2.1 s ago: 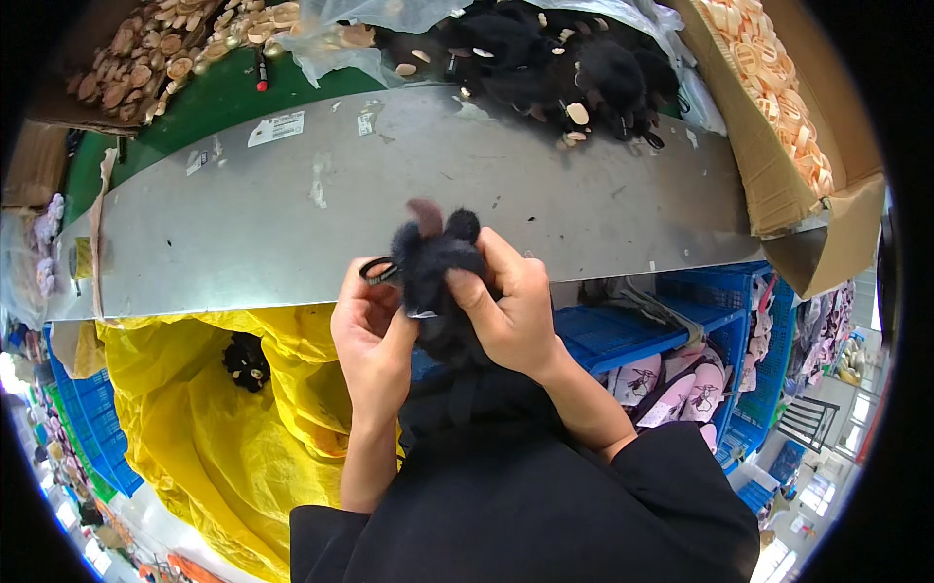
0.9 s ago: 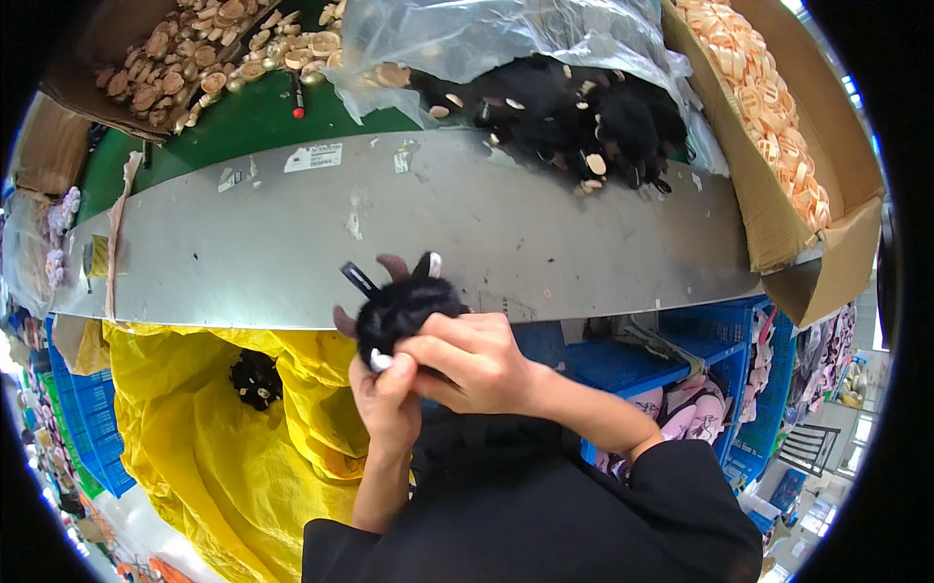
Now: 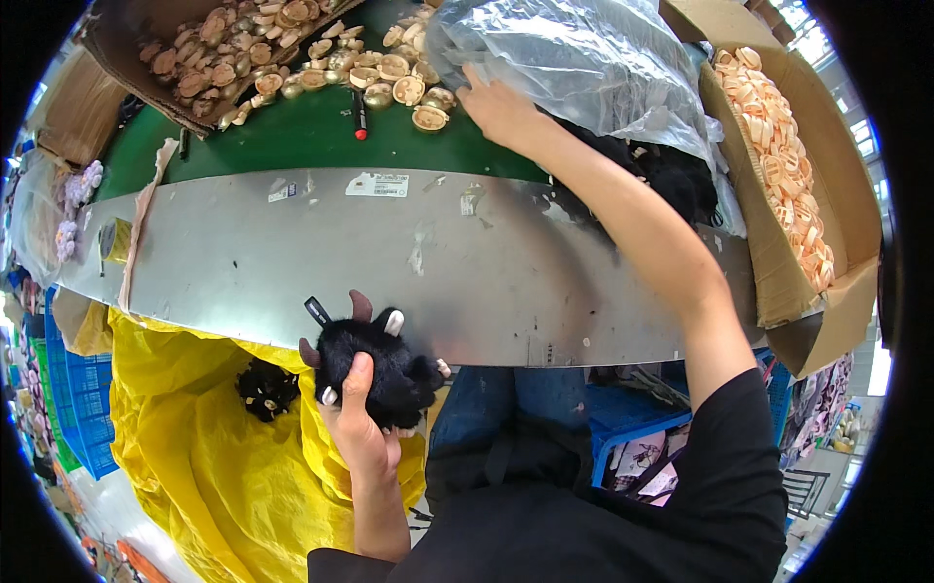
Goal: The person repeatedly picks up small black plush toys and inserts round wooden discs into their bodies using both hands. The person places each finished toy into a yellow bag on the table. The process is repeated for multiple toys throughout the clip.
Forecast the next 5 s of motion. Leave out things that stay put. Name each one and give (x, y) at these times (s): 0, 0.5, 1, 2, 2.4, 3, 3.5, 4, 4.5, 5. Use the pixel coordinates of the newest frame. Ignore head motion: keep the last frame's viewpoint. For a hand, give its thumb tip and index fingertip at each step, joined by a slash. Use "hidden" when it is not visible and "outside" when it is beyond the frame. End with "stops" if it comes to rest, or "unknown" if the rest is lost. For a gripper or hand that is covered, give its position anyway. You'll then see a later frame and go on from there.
black plush toy with horns: (375, 364) (400, 375) (450, 376) (493, 390) (494, 391) (488, 366) (457, 385) (488, 400) (494, 409) (496, 402)
gold domed disc: hidden (532, 261) (555, 384) (571, 382) (574, 391) (541, 354) (488, 371) (525, 358) (515, 354) (518, 340)
left hand: (360, 358)/(313, 323) (395, 366)/(337, 322) (433, 369)/(432, 335) (518, 404)/(501, 373) (508, 402)/(487, 359) (504, 378)/(493, 351) (452, 364)/(472, 358) (475, 389)/(493, 366) (468, 414)/(479, 379) (452, 381)/(475, 355)
right hand: (485, 112)/(465, 94) (489, 275)/(467, 230) (524, 390)/(514, 355) (549, 386)/(539, 370) (576, 395)/(547, 370) (529, 343)/(525, 323) (474, 405)/(471, 340) (512, 369)/(508, 341) (493, 364)/(489, 354) (496, 350)/(494, 346)

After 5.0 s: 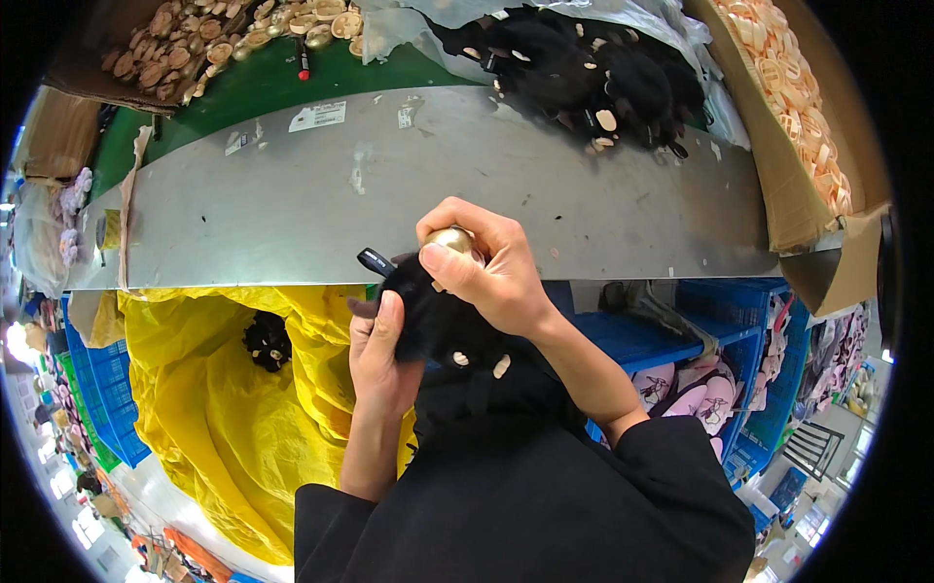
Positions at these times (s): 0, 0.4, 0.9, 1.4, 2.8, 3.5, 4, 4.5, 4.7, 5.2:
black plush toy with horns: (433, 318) (437, 318) (438, 320) (446, 297) (494, 315) (506, 401) (493, 373) (550, 274) (499, 283) (475, 294)
gold domed disc: (450, 245) (453, 252) (480, 282) (493, 292) (527, 333) hidden hidden hidden hidden hidden
left hand: (384, 296)/(411, 267) (405, 317)/(418, 266) (464, 347)/(451, 309) (440, 308)/(437, 283) (510, 332)/(496, 308) (515, 411)/(488, 377) (522, 397)/(460, 380) (506, 330)/(501, 301) (491, 301)/(470, 277) (470, 310)/(453, 316)
right hand: (421, 257)/(425, 254) (422, 262)/(430, 251) (463, 290)/(454, 264) (493, 305)/(472, 251) (555, 343)/(497, 302) (519, 415)/(529, 405) (504, 386)/(525, 369) (546, 286)/(559, 247) (527, 281)/(501, 252) (482, 283)/(452, 285)

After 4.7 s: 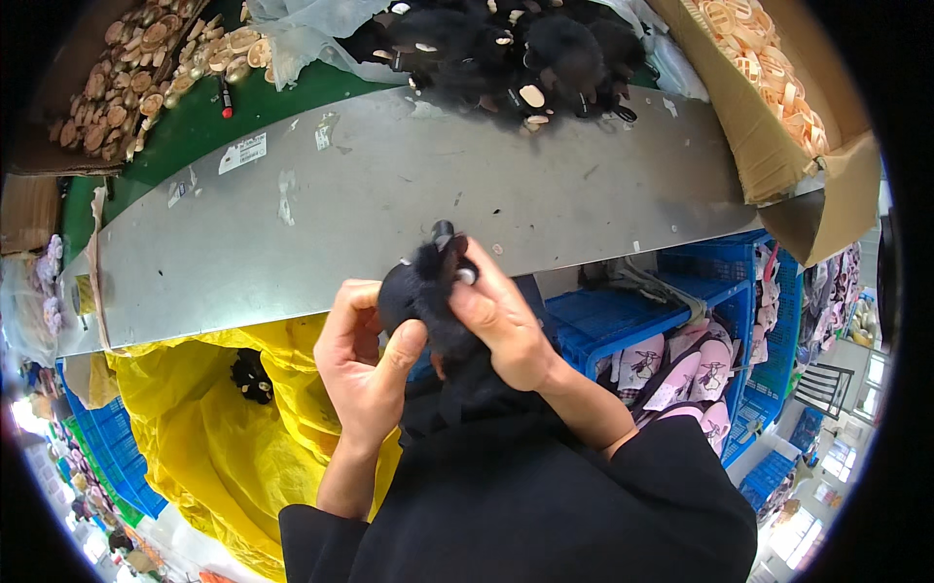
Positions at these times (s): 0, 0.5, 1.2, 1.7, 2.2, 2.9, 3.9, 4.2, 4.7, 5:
black plush toy with horns: (429, 299) (410, 312) (415, 335) (430, 337) (470, 335) (382, 311) (383, 335) (397, 317) (377, 322) (366, 293)
peach slotted disc: hidden hidden hidden hidden hidden hidden (429, 333) (436, 303) (411, 316) (400, 299)
left hand: (422, 319)/(400, 296) (402, 332)/(388, 339) (405, 326)/(388, 341) (404, 344)/(383, 293) (457, 332)/(438, 290) (367, 318)/(351, 287) (421, 347)/(431, 292) (435, 315)/(404, 279) (390, 306)/(371, 288) (369, 295)/(342, 276)
right hand: (455, 294)/(430, 263) (415, 300)/(391, 303) (411, 307)/(386, 315) (434, 342)/(427, 356) (490, 319)/(471, 315) (711, 14)/outside (460, 345)/(392, 309) (460, 344)/(413, 284) (393, 215)/(408, 283) (398, 230)/(395, 260)

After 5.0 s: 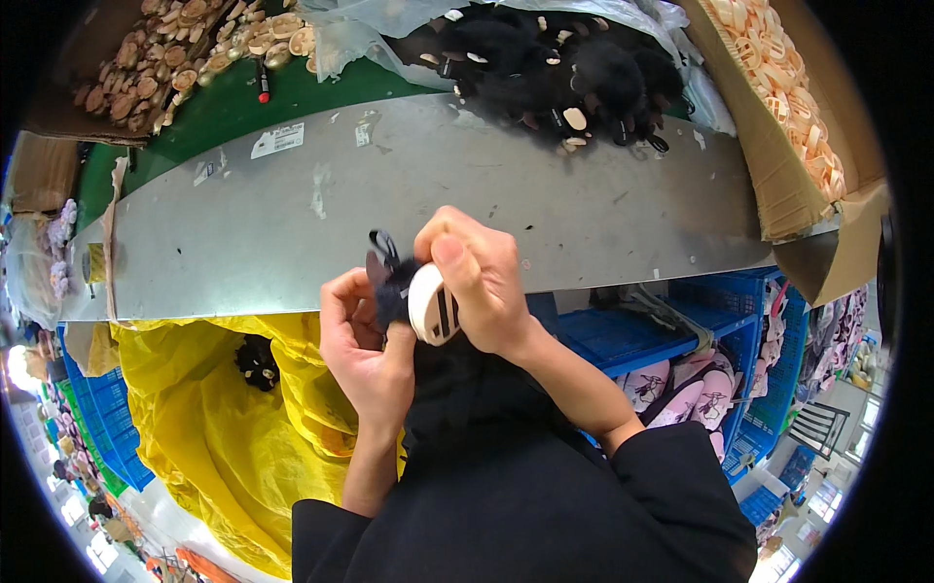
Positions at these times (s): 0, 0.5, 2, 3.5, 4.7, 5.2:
black plush toy with horns: (398, 296) (428, 308) (378, 323) hidden hidden hidden
peach slotted disc: (433, 305) (458, 331) hidden hidden hidden hidden
left hand: (400, 297)/(374, 275) (382, 310)/(403, 311) (318, 316)/(333, 334) (322, 352)/(315, 349) (394, 338)/(386, 260) (383, 308)/(346, 262)
right hand: (442, 238)/(429, 265) (409, 328)/(472, 312) (410, 207)/(417, 201) (505, 100)/(509, 84) (444, 289)/(449, 288) (435, 316)/(447, 316)

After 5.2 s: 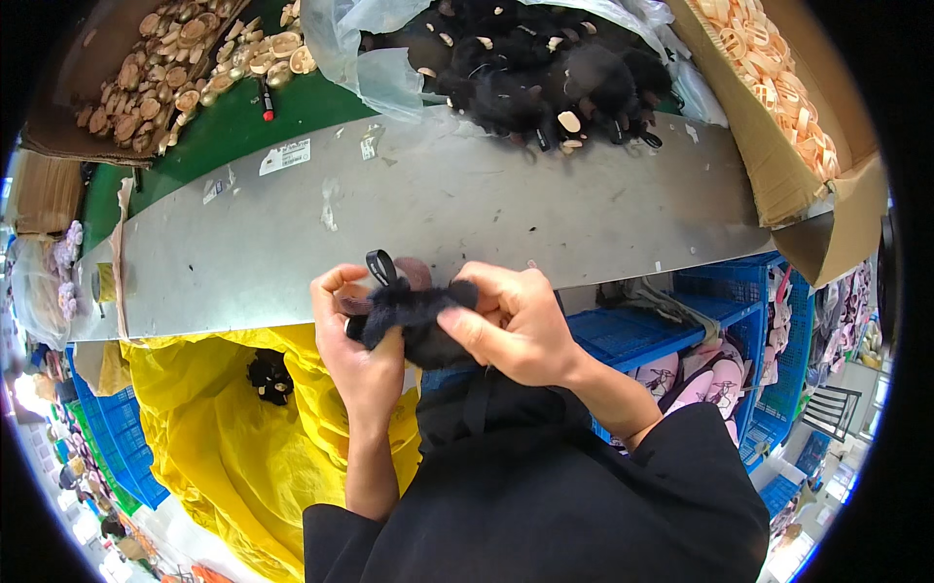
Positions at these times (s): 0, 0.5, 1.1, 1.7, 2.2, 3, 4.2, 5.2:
black plush toy with horns: (420, 321) (438, 330) (383, 340) (391, 346) (397, 347) (406, 350) (394, 337) (410, 320)
gold domed disc: hidden hidden (491, 328) (498, 328) (521, 378) (474, 337) (464, 342) (444, 332)
left hand: (396, 314)/(358, 271) (406, 387)/(422, 311) (364, 322)/(363, 290) (357, 330)/(365, 286) (423, 350)/(392, 298) (380, 332)/(392, 315) (396, 335)/(390, 303) (432, 316)/(422, 294)
right hand: (447, 317)/(459, 317) (413, 384)/(414, 362) (491, 319)/(454, 285) (469, 341)/(454, 292) (494, 376)/(478, 356) (444, 345)/(437, 314) (432, 348)/(438, 300) (431, 357)/(411, 299)

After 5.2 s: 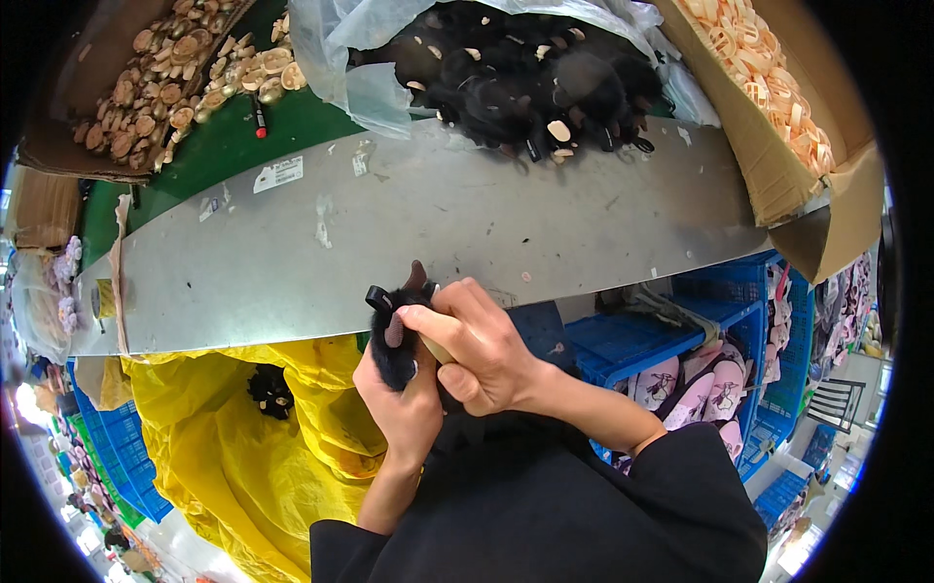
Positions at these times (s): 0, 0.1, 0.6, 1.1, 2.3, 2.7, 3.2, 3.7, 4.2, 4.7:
black plush toy with horns: (404, 335) (407, 337) (425, 331) (426, 344) (461, 359) (453, 356) (443, 341) (439, 334) (438, 318) (431, 315)
gold domed disc: (438, 347) (445, 344) (458, 344) (465, 328) (486, 306) (490, 313) (491, 332) (485, 321) (473, 292) (461, 305)
left hand: (426, 331)/(417, 309) (428, 334)/(422, 315) (406, 338)/(423, 305) (403, 337)/(434, 320) (448, 385)/(457, 343) (477, 373)/(466, 344) (446, 348)/(444, 328) (445, 333)/(438, 312) (451, 318)/(443, 303) (446, 317)/(429, 299)
right hand: (426, 372)/(405, 315) (436, 371)/(408, 324) (437, 380)/(436, 317) (437, 358)/(447, 299) (464, 341)/(458, 302) (484, 329)/(462, 300) (484, 342)/(473, 302) (445, 330)/(470, 281) (442, 289)/(454, 257) (467, 278)/(459, 266)

